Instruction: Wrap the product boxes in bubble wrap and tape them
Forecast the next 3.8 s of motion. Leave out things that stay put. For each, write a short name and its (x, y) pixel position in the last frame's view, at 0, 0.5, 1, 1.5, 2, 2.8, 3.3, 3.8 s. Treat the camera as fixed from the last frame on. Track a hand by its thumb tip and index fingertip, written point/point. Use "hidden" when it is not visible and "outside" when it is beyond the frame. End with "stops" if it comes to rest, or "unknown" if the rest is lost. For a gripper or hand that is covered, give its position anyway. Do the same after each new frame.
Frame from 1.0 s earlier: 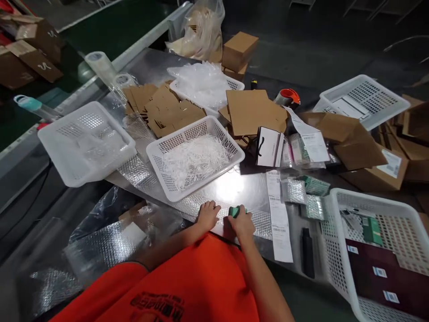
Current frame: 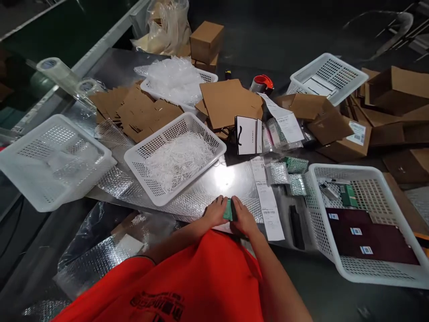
slim white and dark product box: (330, 192) (330, 192) (333, 190) (282, 198) (232, 206) (233, 206) (232, 208) (234, 210)
left hand: (227, 221)/(228, 199) (226, 221)/(227, 199) (226, 227)/(220, 196) (228, 228)/(225, 198) (227, 222)/(229, 198) (234, 225)/(231, 196) (234, 221)/(225, 193) (227, 206)/(221, 204)
right hand: (236, 220)/(230, 196) (234, 225)/(229, 197) (340, 192)/(336, 190) unknown

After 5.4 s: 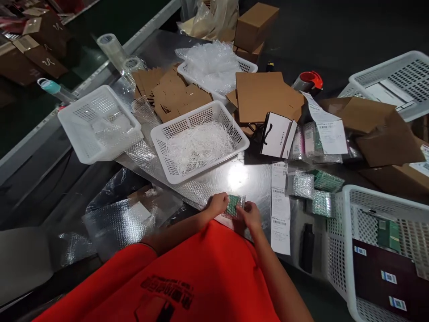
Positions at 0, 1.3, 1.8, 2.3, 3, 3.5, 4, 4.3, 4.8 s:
green product boxes: (233, 206) hidden hidden (237, 197) (230, 200) (242, 201) (258, 206) (255, 206) (250, 203)
bubble wrap strip: (200, 189) hidden hidden (201, 193) (193, 192) (199, 192) (209, 190) (208, 190) (204, 192)

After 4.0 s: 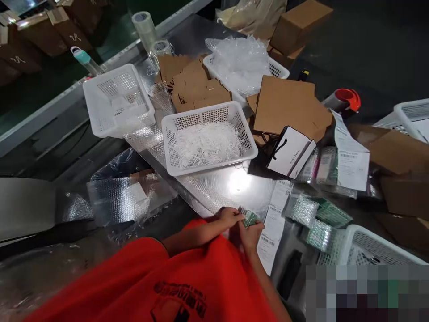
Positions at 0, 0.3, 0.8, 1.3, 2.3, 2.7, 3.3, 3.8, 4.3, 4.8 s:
green product boxes: (249, 217) (247, 217) (243, 213) (241, 212) (231, 210) (245, 213) (235, 207) (238, 207) (238, 207) (235, 213)
bubble wrap strip: (204, 189) (203, 189) (200, 190) (195, 189) (194, 184) (195, 187) (188, 185) stops
left hand: (244, 215)/(240, 217) (237, 214)/(236, 220) (200, 206)/(200, 205) (234, 213)/(231, 218) (207, 204)/(211, 198) (213, 215)/(220, 202) (211, 208)/(216, 205) (211, 207)/(220, 201) (209, 209)/(216, 198) (208, 205)/(218, 204)
right hand: (237, 216)/(251, 218) (237, 213)/(251, 217) (234, 214)/(247, 214) (236, 214)/(242, 212) (226, 213)/(235, 211) (238, 216)/(249, 215) (228, 208)/(247, 207) (226, 206)/(249, 208) (228, 204)/(254, 208) (289, 271)/(292, 272)

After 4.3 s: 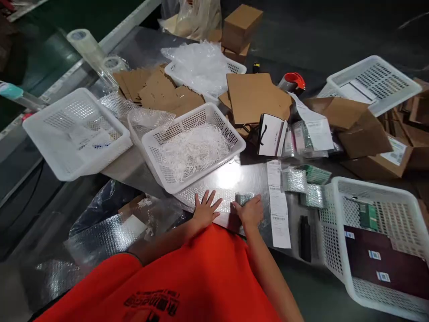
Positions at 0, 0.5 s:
right hand: (235, 200)/(259, 194) (305, 238)/(307, 237)

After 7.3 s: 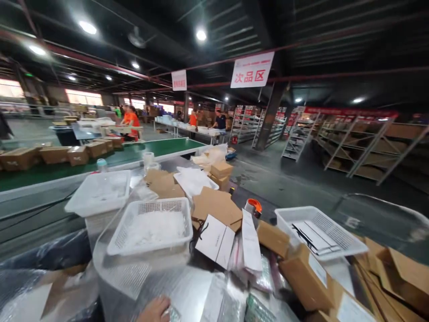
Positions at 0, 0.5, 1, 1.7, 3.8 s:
green product boxes: hidden hidden (164, 315) (159, 311) (174, 306)

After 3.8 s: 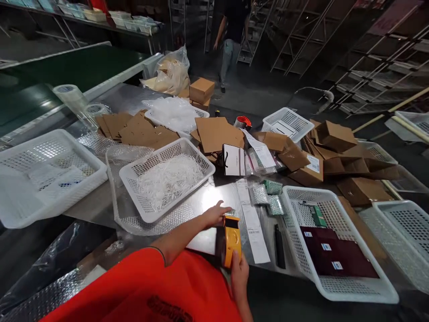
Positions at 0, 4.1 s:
yellow tape dispenser: (230, 241) (234, 231)
left hand: (222, 219)/(230, 209) (225, 213)/(224, 201)
right hand: (236, 248)/(231, 253) (242, 232)/(235, 238)

